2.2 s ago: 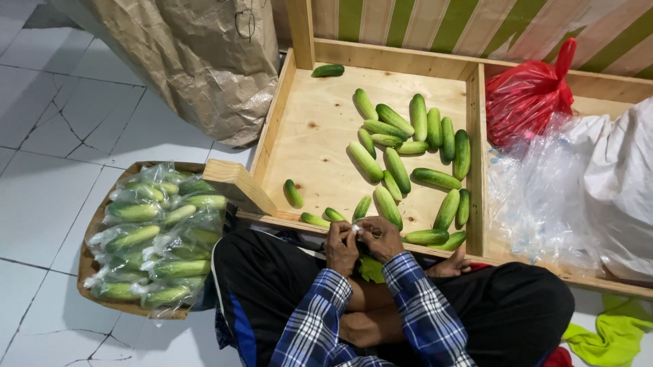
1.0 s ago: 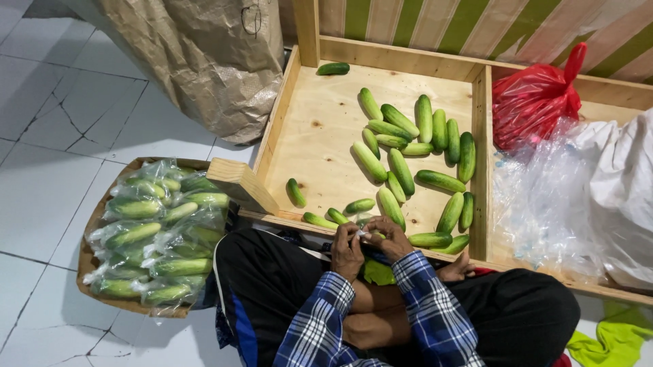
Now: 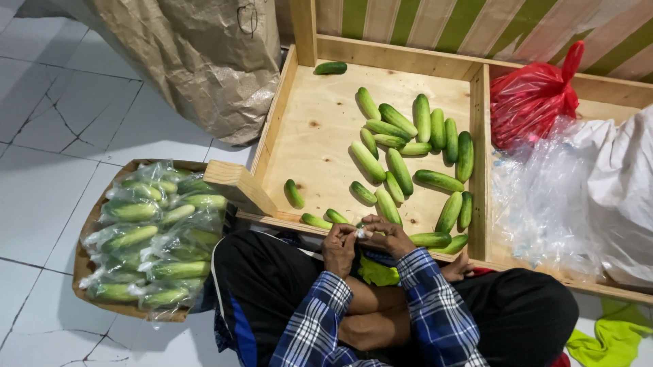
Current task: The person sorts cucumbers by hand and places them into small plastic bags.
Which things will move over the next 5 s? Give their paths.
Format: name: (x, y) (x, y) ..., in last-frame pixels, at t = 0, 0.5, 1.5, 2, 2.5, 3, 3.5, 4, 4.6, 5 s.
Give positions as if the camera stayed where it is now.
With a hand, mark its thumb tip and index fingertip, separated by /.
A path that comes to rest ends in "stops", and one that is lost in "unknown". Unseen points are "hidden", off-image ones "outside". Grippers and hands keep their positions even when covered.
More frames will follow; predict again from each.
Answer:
cucumber in a tied clear bag: (367, 239) (365, 238) (313, 230) (164, 237) (152, 191) (181, 179) (190, 180) stops
left hand: (356, 232)/(356, 228) (356, 230)/(357, 230) (297, 221)/(299, 222) (161, 234)/(166, 233) (159, 194)/(158, 200) (174, 185)/(175, 187) (179, 185)/(177, 185) (193, 216)/(190, 211) (262, 236)/(263, 227) (326, 218)/(332, 210)
right hand: (364, 235)/(361, 234) (361, 230)/(362, 226) (344, 236)/(347, 208) (234, 234)/(237, 216) (189, 229)/(206, 190) (198, 225)/(207, 194) (195, 228)/(199, 200) (209, 241)/(206, 226) (270, 261)/(268, 239) (352, 227)/(347, 218)

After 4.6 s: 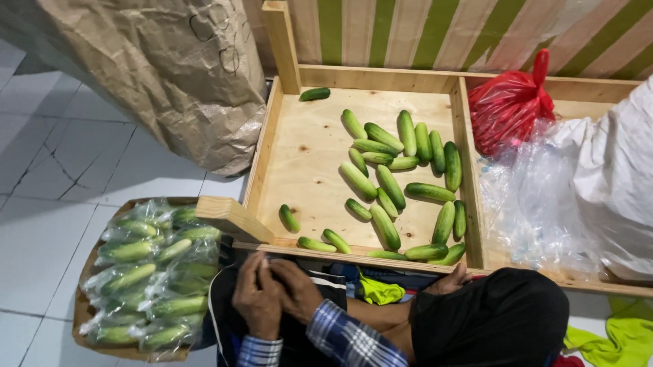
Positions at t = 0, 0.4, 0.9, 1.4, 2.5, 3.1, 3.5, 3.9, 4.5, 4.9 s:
slender green cucumber: (337, 241) (337, 241) (339, 238) (345, 223) (331, 240) (366, 279) (370, 284) (370, 282) (367, 259) (366, 260)
neon yellow-green cloth: (380, 291) (380, 291) (380, 291) (380, 291) (403, 282) (375, 258) (382, 257) (376, 262) (369, 299) (368, 301)
left hand: (261, 264)/(262, 255) (323, 238)/(329, 230) (333, 240)/(335, 228) (348, 219)/(345, 219) (322, 223)/(329, 218) (362, 250)/(365, 257) (364, 250)/(373, 246) (362, 250)/(379, 247) (355, 241)/(362, 243) (355, 243)/(372, 239)
right hand: (272, 288)/(268, 266) (351, 245)/(345, 237) (339, 249)/(343, 238) (349, 234)/(350, 218) (415, 274)/(415, 261) (376, 270)/(374, 248) (396, 276)/(386, 251) (380, 303)/(378, 265) (380, 321)/(367, 294) (372, 322)/(364, 298)

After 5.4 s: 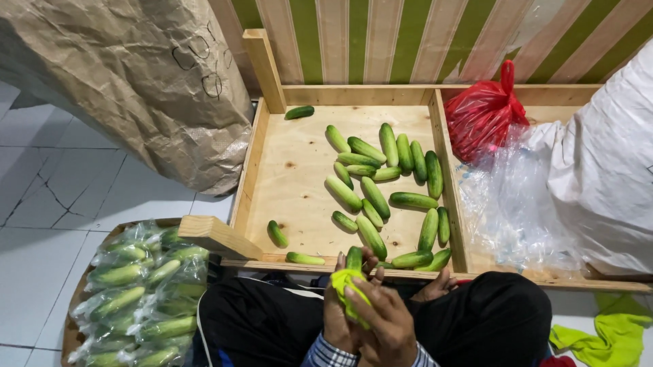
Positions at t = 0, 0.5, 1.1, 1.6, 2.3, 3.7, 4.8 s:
slender green cucumber: (354, 267) (357, 275) (335, 265) (339, 265) (411, 225) (459, 220) (383, 237)
neon yellow-green cloth: (349, 293) (358, 274) (364, 293) (361, 301) stops
small clear plastic bag: hidden hidden hidden hidden hidden (467, 233) (405, 224)
left hand: (339, 259)/(361, 252) (344, 261)/(368, 250) (324, 250)/(341, 241) (333, 255)/(339, 247) (427, 227)/(420, 219) (479, 217)/(469, 214) (393, 243)/(379, 223)
right hand: (359, 316)/(350, 290) (366, 293)/(362, 269) (384, 319)/(362, 287) (372, 300)/(368, 288) (464, 227)/(465, 223) (468, 233)/(464, 229) (386, 244)/(394, 233)

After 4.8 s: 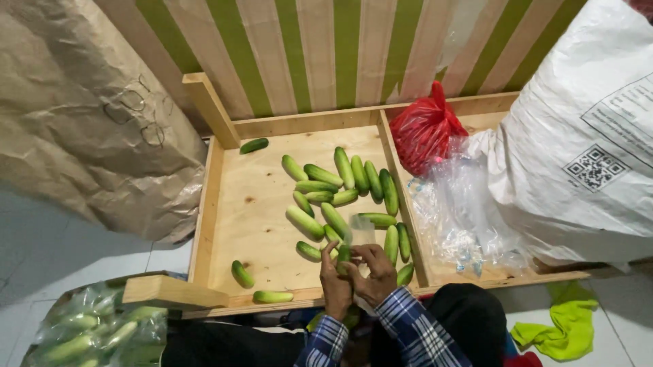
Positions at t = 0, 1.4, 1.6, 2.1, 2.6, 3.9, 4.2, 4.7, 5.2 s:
slender green cucumber: (344, 255) (347, 279) (329, 301) (344, 292) (343, 289) (311, 296) hidden hidden hidden
small clear plastic bag: (361, 240) (310, 282) (307, 284) (313, 280) (307, 295) (302, 290) (310, 288) (309, 287) (319, 290)
left hand: (354, 259)/(338, 241) (310, 293)/(292, 284) (301, 294)/(303, 285) (292, 299)/(293, 287) (296, 298)/(295, 297) (292, 282)/(295, 286) (291, 282)/(293, 282) (302, 301)/(298, 269) (306, 291)/(297, 290)
right hand: (345, 261)/(352, 249) (329, 272)/(336, 264) (315, 298)/(322, 282) (326, 285)/(329, 276) (320, 290)/(325, 275) (325, 308)/(304, 288) (325, 299)/(325, 297) (340, 273)/(327, 276) (337, 282)/(335, 266)

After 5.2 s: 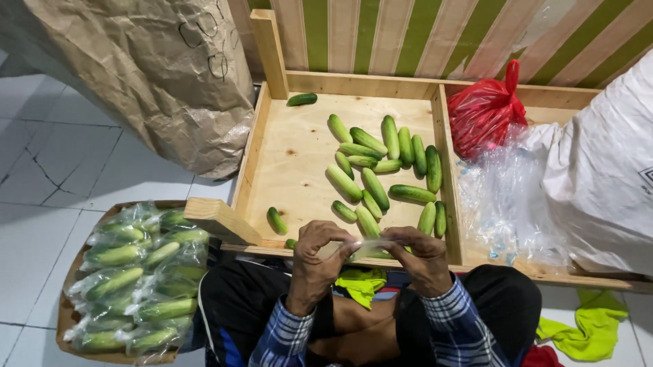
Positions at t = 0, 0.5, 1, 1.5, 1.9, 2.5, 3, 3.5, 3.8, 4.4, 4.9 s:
small clear plastic bag: (369, 248) (362, 258) (368, 251) (372, 243) (371, 242) (373, 251) (372, 234) (376, 244) (385, 230) (373, 238) (380, 247)
left hand: (362, 245)/(353, 243) (348, 243)/(352, 241) (365, 245)/(363, 243) (369, 240)/(365, 235) (371, 230)/(365, 227) (368, 234)/(370, 232) (366, 229)/(368, 227) (382, 235)/(380, 229) (375, 232)/(382, 217) (383, 237)/(381, 223) (389, 243)/(394, 235)
right hand: (384, 245)/(385, 230) (392, 244)/(387, 242) (386, 237)/(390, 232) (378, 241)/(381, 235) (380, 243)/(386, 224) (386, 231)/(390, 229) (380, 240)/(378, 226) (383, 236)/(390, 223) (387, 225)/(395, 219) (387, 230)/(391, 222) (394, 230)/(394, 223)

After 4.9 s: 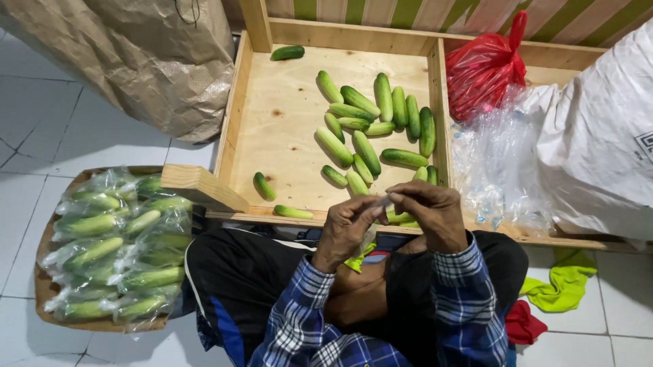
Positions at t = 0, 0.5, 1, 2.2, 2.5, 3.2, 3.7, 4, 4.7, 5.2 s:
small clear plastic bag: (375, 214) (375, 233) (378, 235) (356, 198) (354, 206) (346, 217) (346, 199) (350, 206) (343, 211) (336, 214)
left hand: (386, 209)/(390, 201) (380, 198)/(382, 203) (387, 201)/(390, 201) (349, 199)/(365, 199) (353, 212)/(364, 210) (346, 219)/(347, 223) (343, 207)/(346, 209) (345, 204)/(344, 201) (336, 205)/(335, 205) (333, 211)/(332, 209)
right hand: (390, 197)/(391, 189) (383, 207)/(384, 187) (389, 203)/(388, 193) (362, 211)/(361, 202) (372, 229)/(372, 223) (357, 239)/(358, 233) (352, 220)/(350, 215) (352, 206)/(348, 199) (339, 200)/(345, 196) (337, 207)/(337, 203)

